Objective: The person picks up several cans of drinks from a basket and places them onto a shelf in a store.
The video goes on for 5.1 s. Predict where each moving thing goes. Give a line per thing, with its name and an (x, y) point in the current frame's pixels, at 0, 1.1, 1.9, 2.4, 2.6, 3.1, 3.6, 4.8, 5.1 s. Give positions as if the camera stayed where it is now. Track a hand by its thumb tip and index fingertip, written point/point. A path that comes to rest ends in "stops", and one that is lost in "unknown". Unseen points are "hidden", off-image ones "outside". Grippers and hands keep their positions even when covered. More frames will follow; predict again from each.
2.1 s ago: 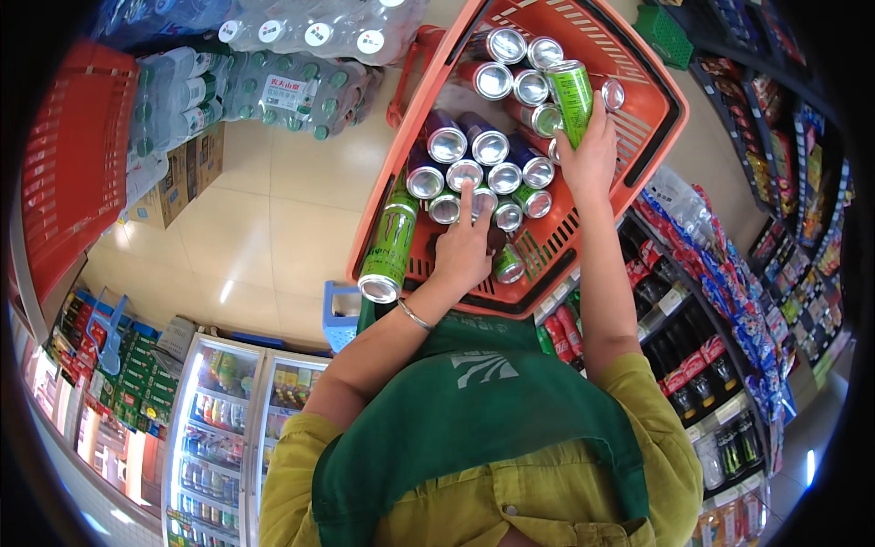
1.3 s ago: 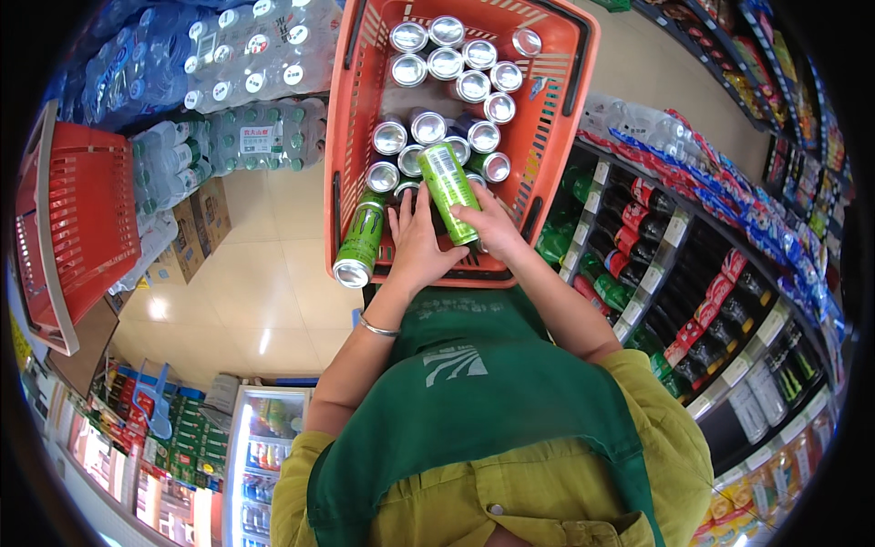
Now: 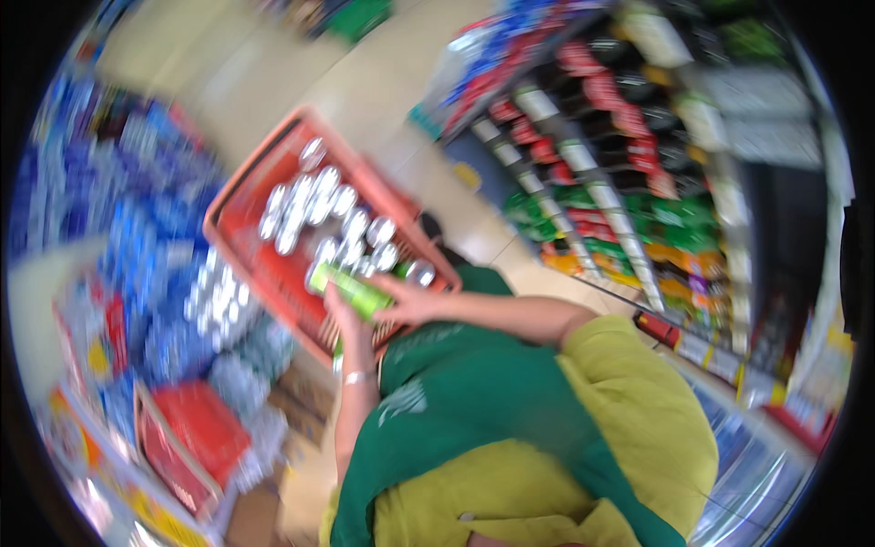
green drink can: (351, 291) (452, 300) (418, 333) (399, 347) (397, 342) (356, 256) (330, 272) (291, 264) hidden
left hand: (325, 280)/(343, 271) (392, 249)/(432, 248) (326, 314)/(374, 280) (308, 331)/(349, 299) (311, 320)/(349, 290) (302, 322)/(294, 310) (372, 350)/(346, 334) (300, 276)/(294, 257) (308, 255)/(306, 246)
right hand: (375, 319)/(362, 280) (493, 289)/(446, 299) (449, 315)/(413, 344) (428, 328)/(392, 357) (424, 334)/(391, 352) (372, 283)/(367, 234) (353, 286)/(324, 257) (338, 225)/(331, 211) (292, 199)/(274, 180)

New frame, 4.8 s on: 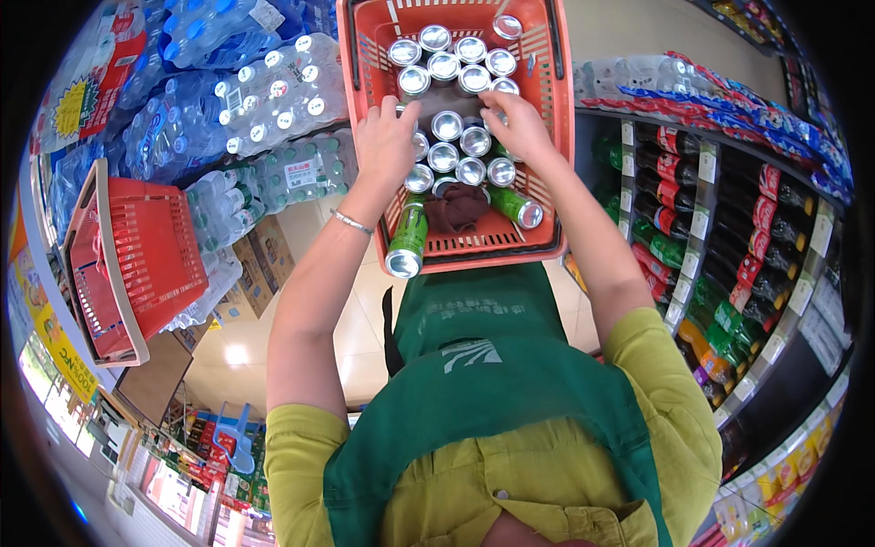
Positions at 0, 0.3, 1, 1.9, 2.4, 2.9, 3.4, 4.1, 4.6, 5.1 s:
yellow and blue drink can: (435, 40) (434, 40) (468, 36) (471, 112) (463, 53) (436, 40) stops
purple Monster can: (474, 139) (474, 139) (474, 139) (474, 139) (474, 139) (474, 139) (474, 139) (489, 127) (509, 165) (525, 208)
left hand: (405, 133)/(416, 109) (416, 117)/(419, 107) (438, 119)/(429, 93) (440, 85)/(446, 72) (460, 139)/(447, 127) (482, 228)/(486, 209) (486, 233)/(492, 216) (495, 231)/(488, 205) (479, 154)/(497, 159) (488, 157)/(502, 150)
right hand: (485, 113)/(485, 95) (437, 52)/(432, 21) (503, 62)/(506, 21) (509, 168)/(505, 171) (488, 80)/(486, 57) (444, 44)/(427, 29) (505, 127)/(482, 109) (496, 132)/(493, 105) (553, 187)/(545, 160) (538, 223)/(569, 223)

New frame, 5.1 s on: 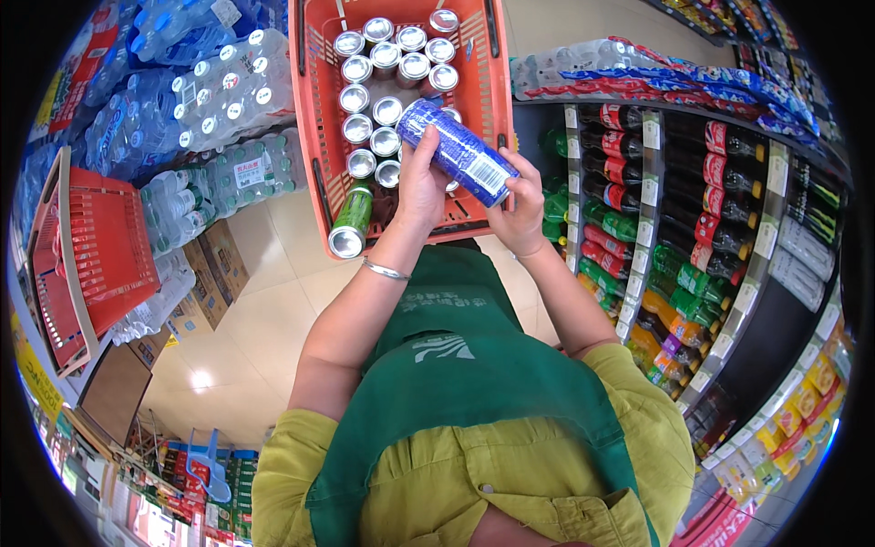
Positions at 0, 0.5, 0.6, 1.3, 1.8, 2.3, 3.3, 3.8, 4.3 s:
purple Monster can: (458, 152) (451, 156) (446, 166) (570, 206) (563, 210) (550, 207) (588, 237) (763, 331) (780, 303)
left hand: (424, 124)/(440, 121) (427, 131)/(457, 133) (418, 132)/(452, 139) (565, 171)/(592, 220) (554, 179)/(577, 239) (537, 175)/(569, 231) (577, 229)/(570, 245) (675, 306)/(660, 308) (680, 302)/(672, 295)
right hand: (480, 190)/(509, 180) (467, 211)/(489, 202) (472, 234)/(485, 203) (603, 157)/(555, 151) (589, 176)/(539, 166) (582, 161)/(531, 162) (625, 216)/(594, 196) (773, 340)/(767, 324) (785, 292)/(789, 301)

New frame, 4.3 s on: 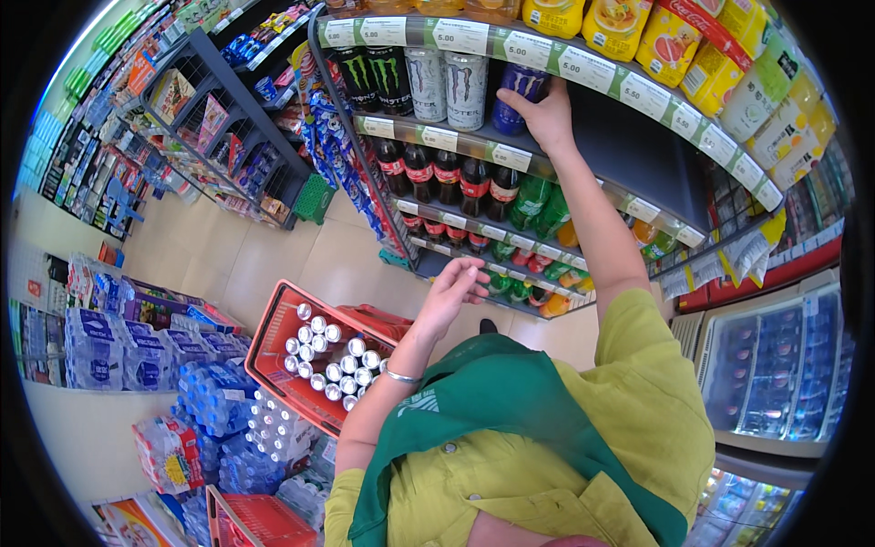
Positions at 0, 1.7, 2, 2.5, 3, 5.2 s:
purple Monster can: hidden (348, 364) (323, 366) (335, 372) (349, 363) (545, 108)
left hand: (473, 266)/(481, 263) (368, 391)/(365, 389) (355, 381)/(362, 376) (320, 358)/(343, 342) (332, 338)/(361, 335) (436, 305)/(438, 291)
right hand: (500, 93)/(536, 64) (361, 360)/(353, 350) (344, 351)/(341, 334) (360, 348)/(352, 381) (367, 342)/(355, 380) (535, 123)/(553, 84)

